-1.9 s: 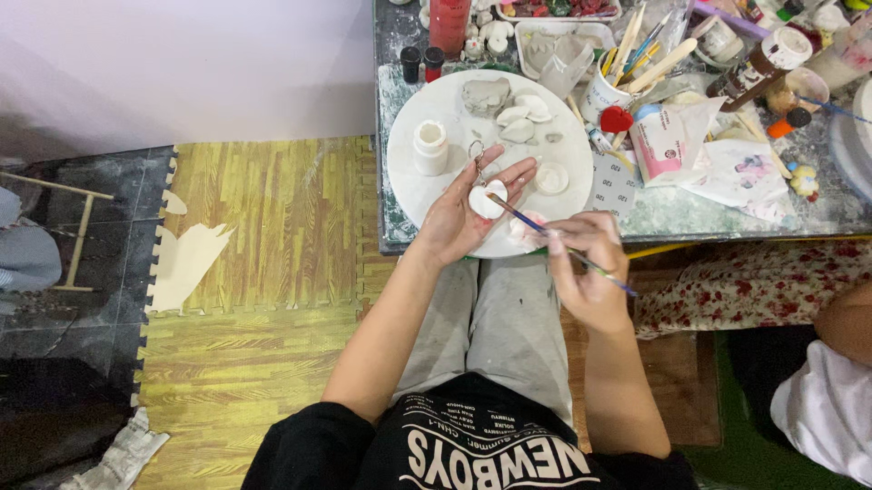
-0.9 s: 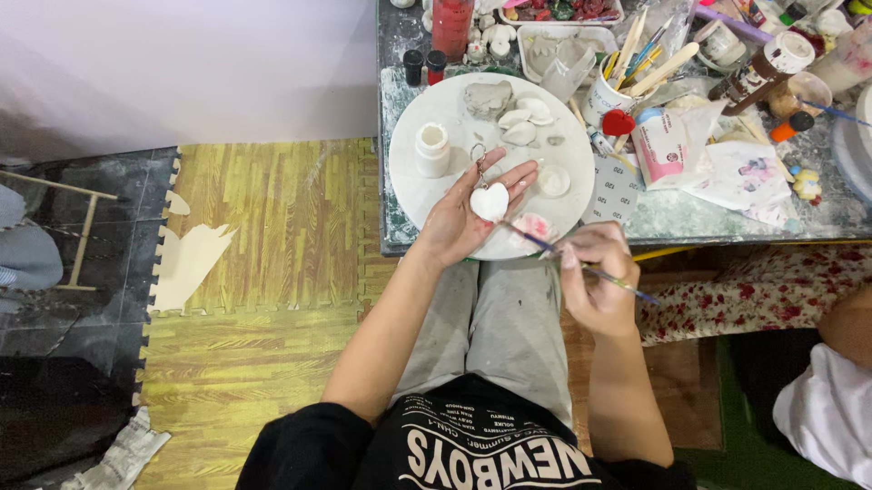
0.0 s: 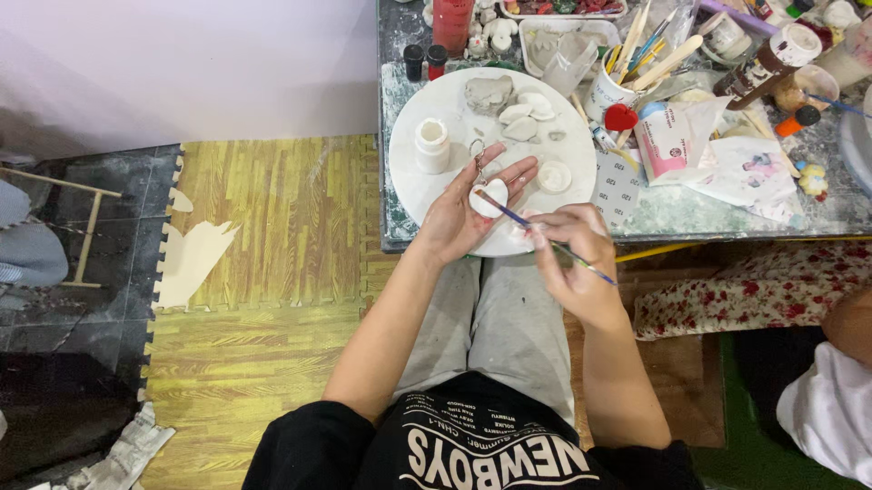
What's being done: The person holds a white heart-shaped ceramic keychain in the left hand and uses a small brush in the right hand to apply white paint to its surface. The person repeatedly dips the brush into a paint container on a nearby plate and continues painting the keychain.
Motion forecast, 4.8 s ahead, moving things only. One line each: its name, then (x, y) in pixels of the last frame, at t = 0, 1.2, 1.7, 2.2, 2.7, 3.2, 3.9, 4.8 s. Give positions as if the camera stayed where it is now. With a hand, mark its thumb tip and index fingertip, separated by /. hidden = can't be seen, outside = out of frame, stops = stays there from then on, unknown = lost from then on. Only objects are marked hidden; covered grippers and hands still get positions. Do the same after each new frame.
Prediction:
small blue-handled paintbrush: (546, 237) (572, 246) (554, 254) (572, 262) (601, 231) (618, 175) (593, 228) (591, 197)
right hand: (536, 236)/(549, 237) (562, 233)/(576, 240) (543, 245)/(555, 252) (560, 244)/(572, 247) (596, 221)/(600, 222) (607, 162)/(616, 169) (574, 206)/(589, 212) (576, 183)/(584, 192)

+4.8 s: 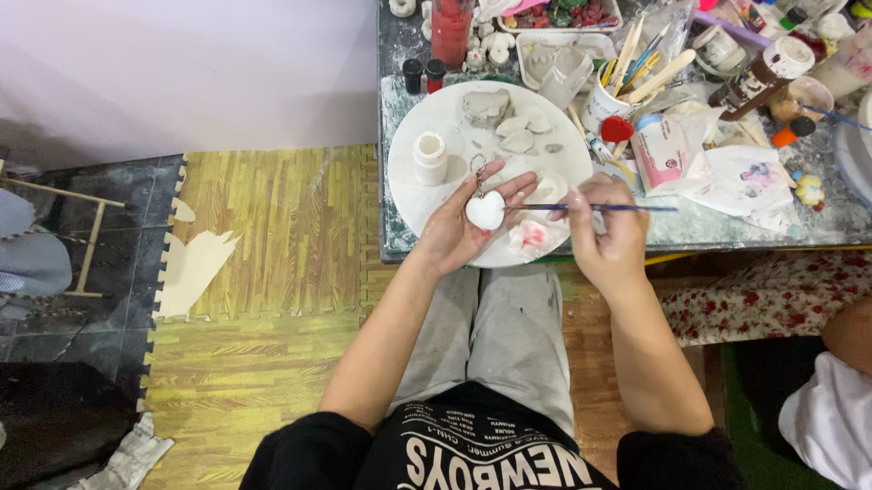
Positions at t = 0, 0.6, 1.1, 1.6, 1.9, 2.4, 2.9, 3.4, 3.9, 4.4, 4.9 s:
small blue-handled paintbrush: (589, 207) (581, 252) (572, 251) (570, 257) (568, 284) (561, 276) (555, 275) (562, 258) (562, 258) (579, 265) (600, 256)
right hand: (573, 193)/(581, 201) (560, 229)/(569, 237) (556, 241)/(566, 245) (561, 248)/(565, 250) (563, 277)/(558, 281) (551, 264)/(552, 268) (546, 266)/(542, 266) (555, 250)/(553, 250) (556, 251)/(554, 251) (576, 253)/(573, 255) (598, 241)/(589, 244)

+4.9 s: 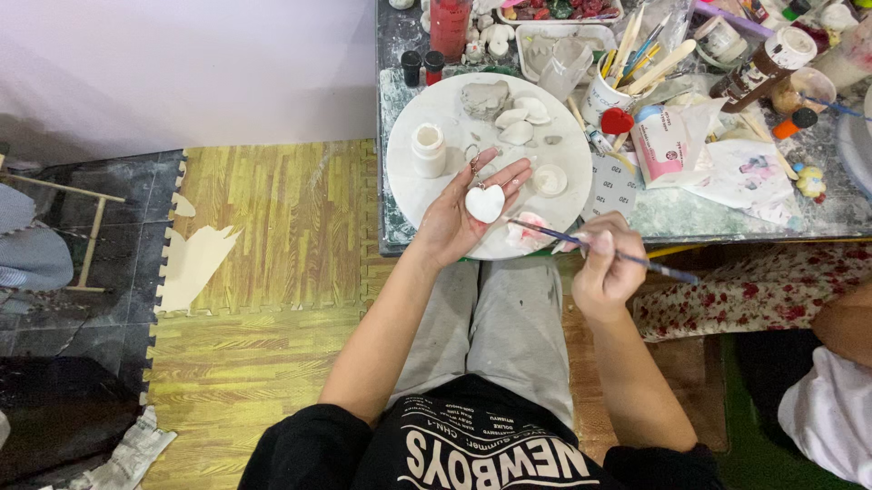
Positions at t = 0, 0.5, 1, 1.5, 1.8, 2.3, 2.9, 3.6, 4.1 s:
small blue-handled paintbrush: (599, 249) (593, 234) (593, 226) (615, 250) (615, 251) (587, 263) (567, 256) (533, 257) (529, 258)
right hand: (597, 234)/(588, 237) (586, 218)/(586, 226) (576, 213)/(579, 220) (618, 247)/(610, 236) (618, 265)/(613, 245) (586, 256)/(593, 261) (563, 248)/(574, 251) (528, 246)/(533, 255) (526, 248)/(531, 258)

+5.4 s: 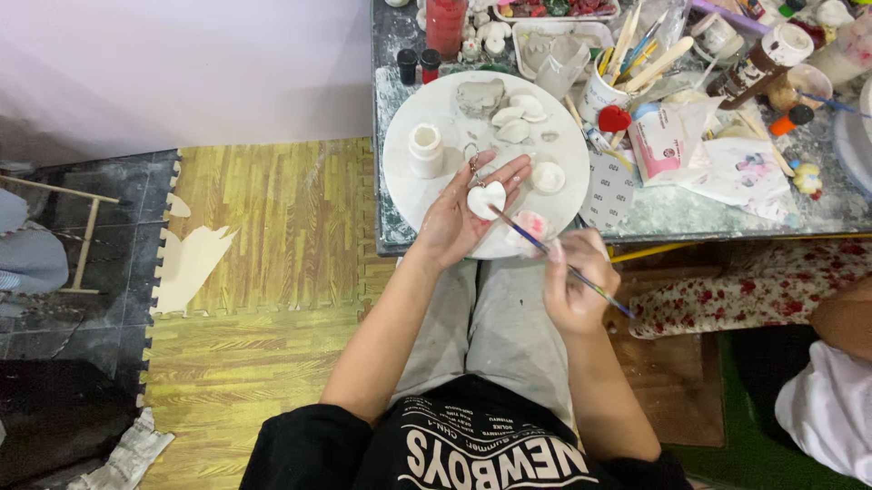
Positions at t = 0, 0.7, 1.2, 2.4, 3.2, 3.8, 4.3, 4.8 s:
small blue-handled paintbrush: (560, 260) (548, 262) (547, 270) (558, 241) (579, 279) (572, 246) (587, 223) (616, 219)
right hand: (553, 241)/(560, 249) (542, 243)/(546, 258) (534, 248)/(537, 260) (556, 238)/(558, 247) (577, 261)/(581, 270) (565, 239)/(580, 241) (576, 216)/(591, 217) (612, 206)/(632, 218)

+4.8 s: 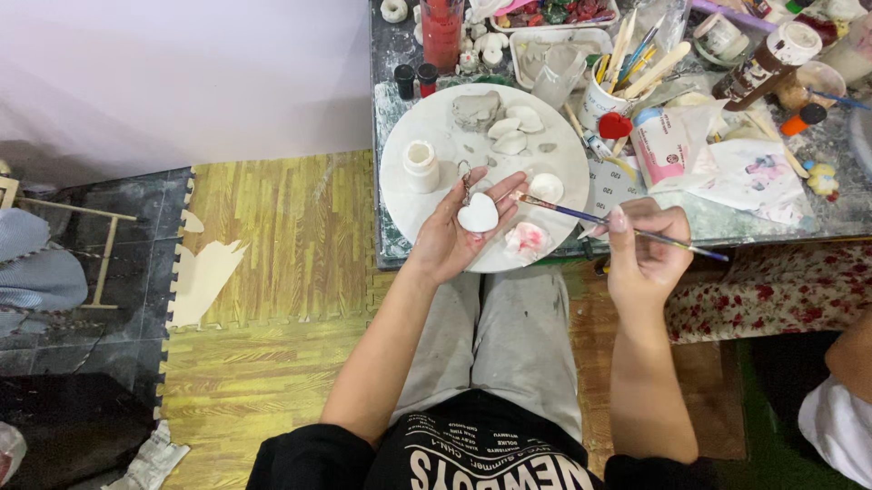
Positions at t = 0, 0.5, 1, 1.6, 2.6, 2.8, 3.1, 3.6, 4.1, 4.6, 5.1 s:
white heart-shaped keychain: (478, 214) (481, 216) (482, 220) (480, 218) (478, 224) (482, 225) (492, 235) stops
small blue-handled paintbrush: (619, 227) (568, 240) (588, 252) (592, 295) (629, 200) (643, 214) (617, 216) (603, 190) (619, 182) (610, 187) (607, 190)
left hand: (458, 179)/(488, 168) (457, 179)/(490, 171) (459, 180)/(493, 172) (459, 176)/(488, 169) (456, 180)/(489, 177) (464, 183)/(500, 187) (487, 201)/(520, 203) (492, 208)/(527, 216) (489, 203)/(522, 211) (488, 202)/(520, 214) (483, 197)/(515, 210)
right hand: (615, 214)/(635, 226) (558, 227)/(578, 240) (585, 240)/(599, 249) (596, 278)/(601, 292) (629, 184)/(632, 200) (660, 200)/(656, 211) (625, 201)/(627, 212) (589, 181)/(590, 193) (613, 167)/(616, 180) (599, 170)/(606, 186) (602, 174)/(603, 186)

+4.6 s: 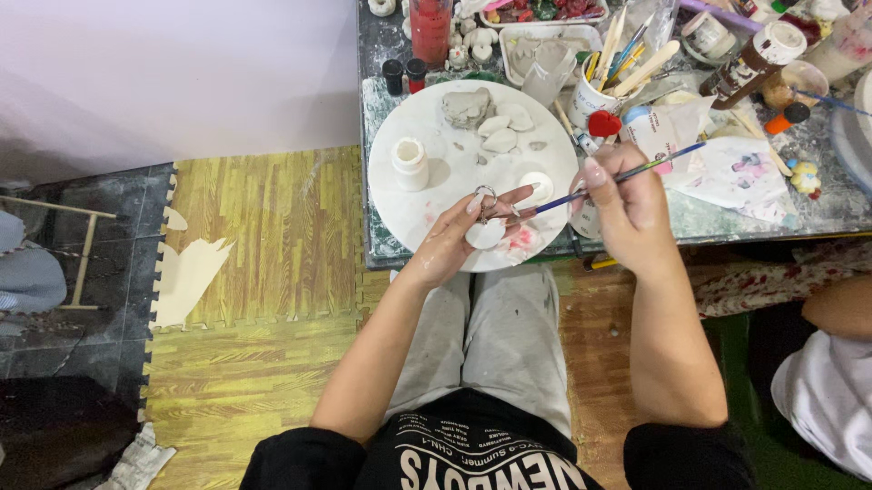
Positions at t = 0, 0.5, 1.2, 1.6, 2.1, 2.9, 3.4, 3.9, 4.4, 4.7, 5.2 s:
small blue-handled paintbrush: (599, 185) (596, 188) (574, 189) (595, 174) (580, 183) (597, 206) (608, 223) (559, 276) (547, 272) (552, 270) (599, 230)
left hand: (478, 200)/(510, 212) (472, 194)/(505, 208) (474, 198)/(507, 211) (473, 195)/(504, 210) (467, 192)/(498, 211) (468, 189)/(501, 203) (474, 190)/(510, 204) (472, 183)/(507, 190) (473, 187)/(508, 191) (474, 188)/(510, 192) (475, 188)/(512, 197)
right hand: (589, 169)/(595, 185) (591, 172)/(592, 184) (555, 179)/(564, 191) (580, 159)/(586, 177) (570, 170)/(575, 183) (603, 189)/(606, 203) (596, 203)/(603, 215) (535, 266)/(556, 268) (525, 257)/(548, 265) (533, 255)/(554, 267) (588, 210)/(592, 224)

